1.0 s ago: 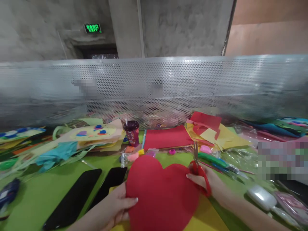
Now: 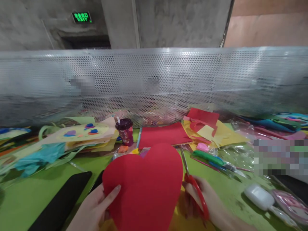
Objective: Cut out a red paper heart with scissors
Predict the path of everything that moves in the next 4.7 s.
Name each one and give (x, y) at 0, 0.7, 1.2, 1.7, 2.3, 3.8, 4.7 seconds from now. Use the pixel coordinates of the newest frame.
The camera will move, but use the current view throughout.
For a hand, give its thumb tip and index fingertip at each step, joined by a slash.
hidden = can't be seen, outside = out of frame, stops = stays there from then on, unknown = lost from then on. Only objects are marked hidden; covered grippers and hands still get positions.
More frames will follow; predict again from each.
right hand: (178, 181)/(181, 191) (178, 182)/(179, 191) (178, 184)/(181, 193) (178, 184)/(181, 192) (178, 184)/(182, 193) (179, 185)/(182, 194) (178, 187)/(183, 195)

